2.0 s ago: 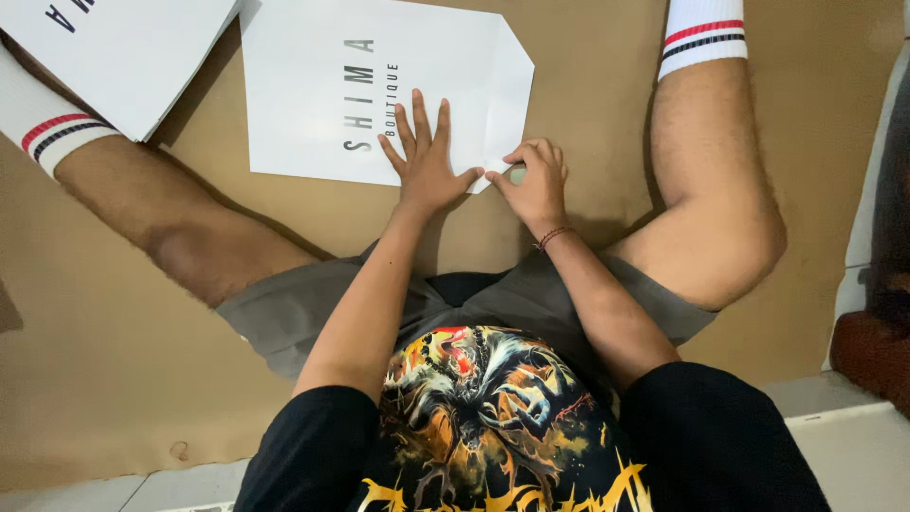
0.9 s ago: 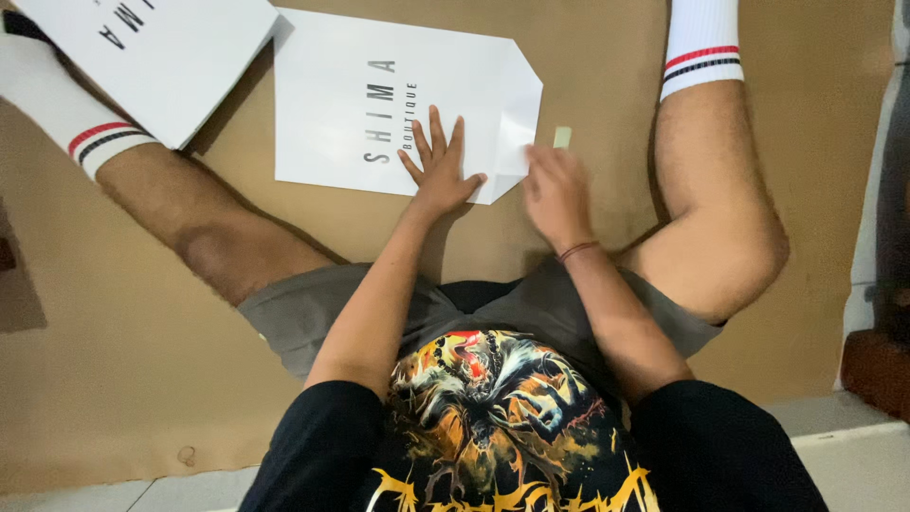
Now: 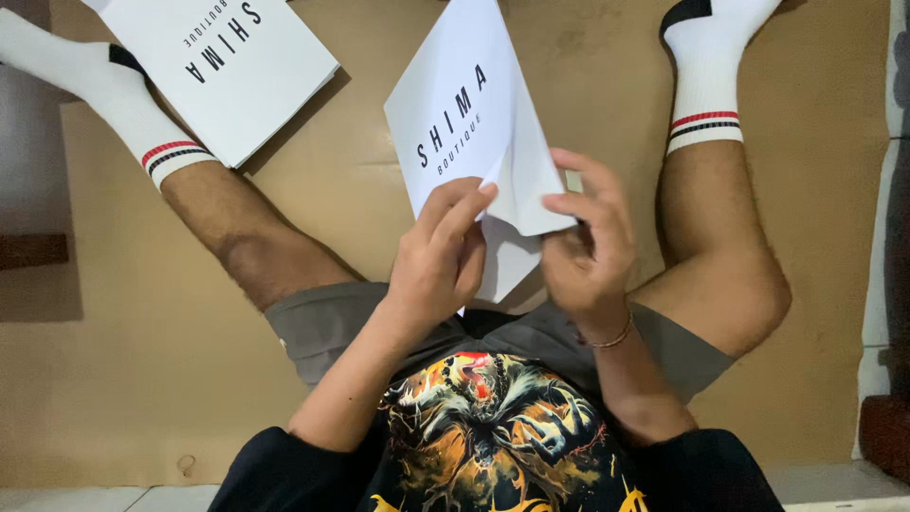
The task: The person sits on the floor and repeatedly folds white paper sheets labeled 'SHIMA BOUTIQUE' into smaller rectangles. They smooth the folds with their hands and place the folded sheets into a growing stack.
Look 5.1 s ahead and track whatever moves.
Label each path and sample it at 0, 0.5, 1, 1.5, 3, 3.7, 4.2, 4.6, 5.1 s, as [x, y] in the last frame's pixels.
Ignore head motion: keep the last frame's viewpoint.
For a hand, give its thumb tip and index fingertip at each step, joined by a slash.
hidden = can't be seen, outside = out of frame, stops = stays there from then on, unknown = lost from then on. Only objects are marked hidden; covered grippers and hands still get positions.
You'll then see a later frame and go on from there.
white SHIMA BOUTIQUE paper bag: [469, 142] [446, 133] [449, 152] [438, 123] [435, 144] [435, 147] [436, 146] [464, 137] [463, 137]
small pale green creasing tool: [573, 181] [573, 181] [573, 181] [573, 181] [557, 217] [492, 188] [515, 237] [535, 231] [561, 222]
left hand: [476, 224]/[493, 187] [429, 246]/[412, 236] [441, 234]/[446, 224] [471, 220]/[431, 189] [488, 208]/[483, 179] [496, 218]/[484, 178] [384, 204]/[367, 182] [415, 207]/[412, 182] [458, 181]/[426, 150]
right hand: [542, 212]/[550, 193] [503, 229]/[490, 217] [469, 230]/[466, 221] [508, 202]/[515, 204] [564, 225]/[554, 210] [507, 203]/[500, 198] [522, 238]/[510, 224] [533, 198]/[526, 170] [482, 182]/[514, 156]

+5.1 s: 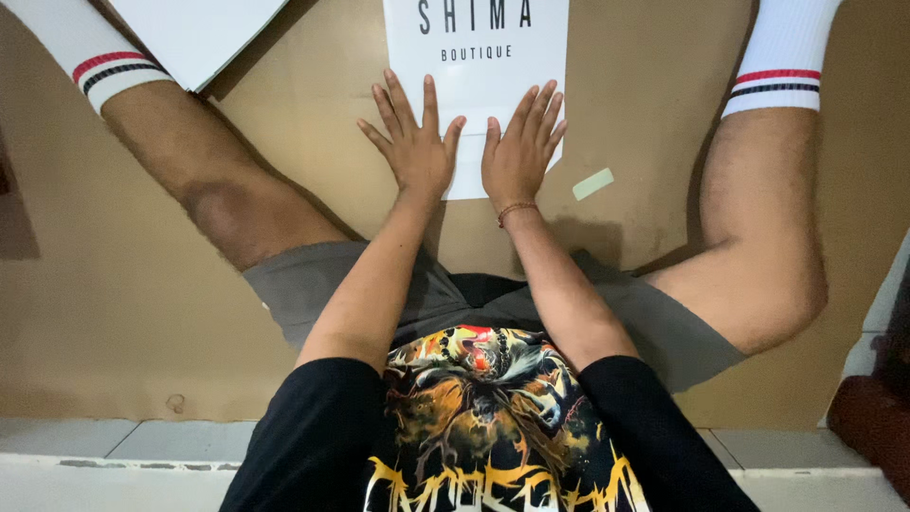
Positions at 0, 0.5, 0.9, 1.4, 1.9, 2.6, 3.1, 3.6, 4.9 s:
white SHIMA BOUTIQUE paper bag: [476, 64] [458, 76] [466, 89] [467, 84] [469, 87] [472, 73] [472, 68] [473, 55] hidden
white SHIMA BOUTIQUE paper bag: [196, 28] [196, 28] [196, 28] [196, 28] [196, 28] [196, 28] [196, 28] [196, 28] outside
small pale green creasing tool: [593, 183] [593, 183] [627, 112] [624, 123] [621, 131] [629, 136] stops
left hand: [466, 121]/[429, 77] [474, 118]/[455, 104] [484, 130]/[472, 142] [487, 129]/[475, 132] [485, 185]/[466, 113] [426, 201]/[420, 162] [435, 172]/[423, 152] [442, 149]/[411, 119] [229, 47]/[227, 25]
right hand: [494, 123]/[536, 94] [585, 152]/[569, 142] [618, 113]/[618, 105] [493, 217]/[482, 215] [624, 125]/[624, 113] [517, 216]/[535, 167] [513, 161]/[530, 152] [541, 151]/[552, 124] [535, 153]/[528, 136]

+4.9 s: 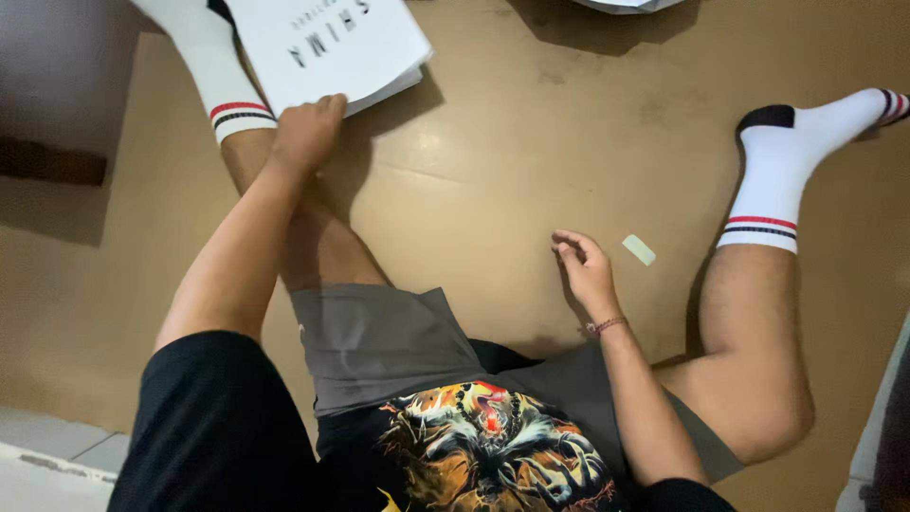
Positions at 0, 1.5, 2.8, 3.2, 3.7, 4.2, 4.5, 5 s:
white SHIMA BOUTIQUE paper bag: [327, 36] [457, 221] [459, 217] [518, 192] [575, 193] [552, 228] [546, 231] [533, 176]
left hand: [338, 121]/[342, 107] [538, 235]/[559, 219] [542, 242]/[538, 222] [574, 236]/[571, 187] [516, 280]/[545, 243] [504, 299]/[489, 259] [504, 289]/[519, 266] [525, 262]/[527, 219]
right hand: [562, 245]/[557, 231] [566, 259]/[556, 232] [580, 272]/[580, 267] [631, 226]/[608, 230] [566, 296]/[604, 252] [561, 301]/[574, 283] [553, 299]/[542, 280] [573, 239]/[573, 236]

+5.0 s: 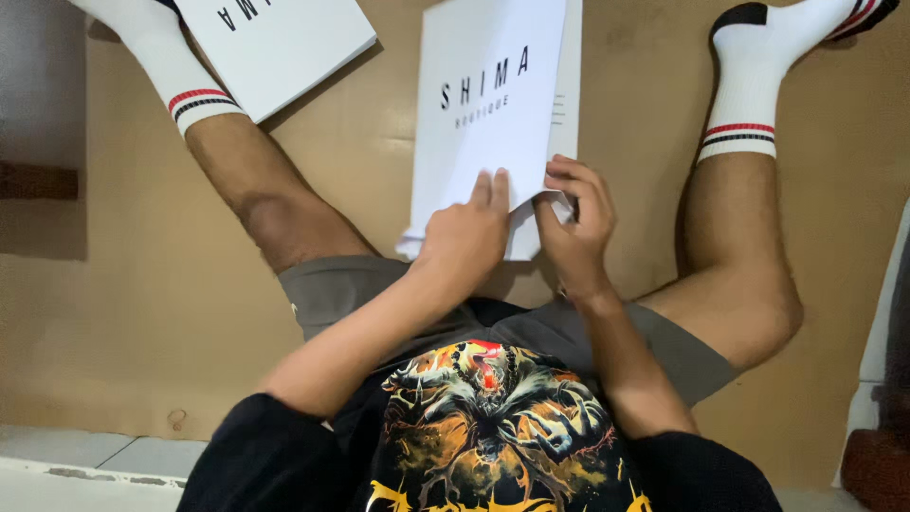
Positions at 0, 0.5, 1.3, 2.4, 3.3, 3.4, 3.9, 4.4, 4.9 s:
white SHIMA BOUTIQUE paper bag: [491, 121] [456, 126] [458, 127] [478, 111] stops
small pale green creasing tool: [577, 202] [577, 202] [579, 199] [564, 220] [564, 220] [564, 220] [573, 215] [582, 189] [617, 160]
left hand: [502, 217]/[500, 173] [499, 194]/[499, 164] [507, 198]/[501, 163] [446, 214]/[444, 209] [540, 216]/[523, 141] [544, 214]/[522, 141] [541, 198]/[517, 133] [537, 203]/[517, 136] [530, 182]/[518, 148]
right hand: [547, 186]/[547, 182] [515, 207]/[518, 197] [575, 211]/[575, 193] [520, 232]/[521, 222] [546, 201]/[558, 193] [545, 200]/[556, 194] [559, 223]/[567, 207] [572, 210]/[570, 209] [557, 213]/[557, 200]

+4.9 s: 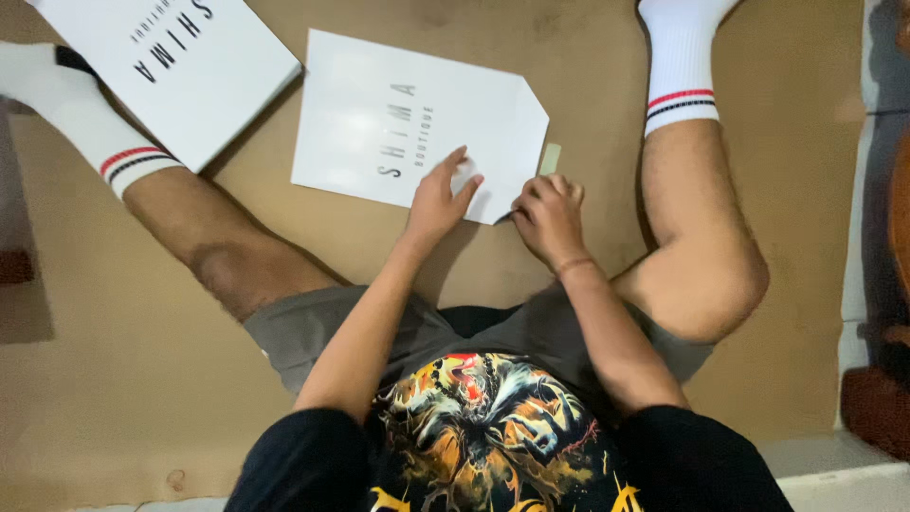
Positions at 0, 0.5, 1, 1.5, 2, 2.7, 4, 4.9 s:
white SHIMA BOUTIQUE paper bag: [418, 128] [454, 119] [456, 115] [417, 140] [440, 127] [413, 126] [419, 128] [447, 120]
small pale green creasing tool: [550, 158] [550, 158] [550, 158] [550, 158] [550, 158] [550, 158] [483, 170] [529, 230]
left hand: [483, 184]/[466, 151] [505, 248]/[495, 182] [430, 232]/[450, 203] [417, 234]/[401, 186] [462, 225]/[448, 184] [468, 192]/[460, 164] [484, 199]/[467, 162] [402, 196]/[392, 168]
right hand: [518, 208]/[515, 196] [535, 239]/[538, 172] [532, 195]/[542, 194] [485, 235]/[478, 201] [472, 212]/[461, 200] [483, 208]/[478, 197] [497, 188]/[487, 184] [514, 180]/[515, 159]

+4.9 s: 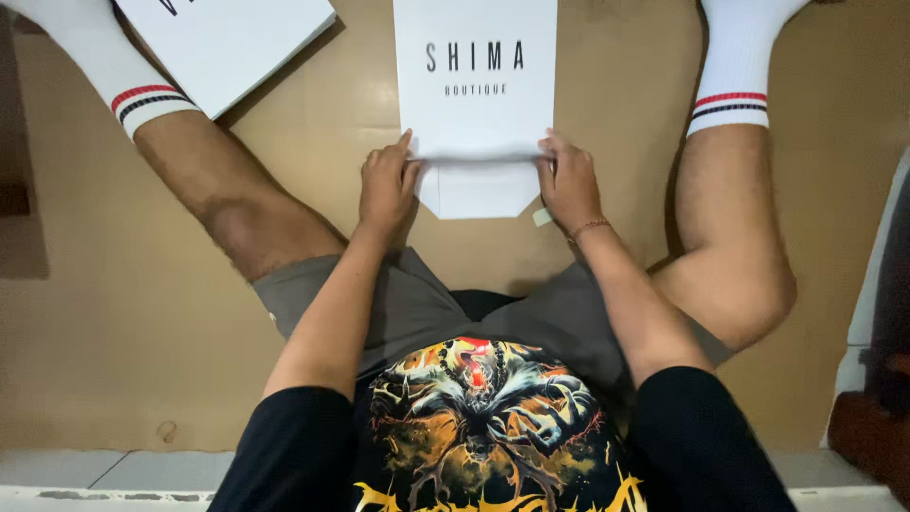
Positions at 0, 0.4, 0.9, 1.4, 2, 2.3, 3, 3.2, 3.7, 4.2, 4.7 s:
white SHIMA BOUTIQUE paper bag: [476, 88] [471, 93] [455, 97] [454, 104] [453, 107] [469, 120] [478, 107] [478, 105] [480, 100] [478, 92] outside
left hand: [419, 164]/[412, 133] [463, 144]/[431, 109] [468, 131]/[447, 128] [472, 142]/[454, 149] [464, 145]/[457, 136] [495, 195]/[472, 133] [417, 180]/[419, 170] [437, 234]/[422, 189] [444, 187]/[439, 150] [411, 166]/[389, 139] outside
right hand: [539, 161]/[541, 139] [500, 148]/[520, 121] [559, 153]/[547, 141] [569, 143]/[569, 139] [468, 244]/[463, 244] [578, 169]/[570, 164] [515, 224]/[524, 178] [511, 222]/[529, 195] [471, 182]/[466, 152] [535, 188]/[537, 171] [609, 38]/outside

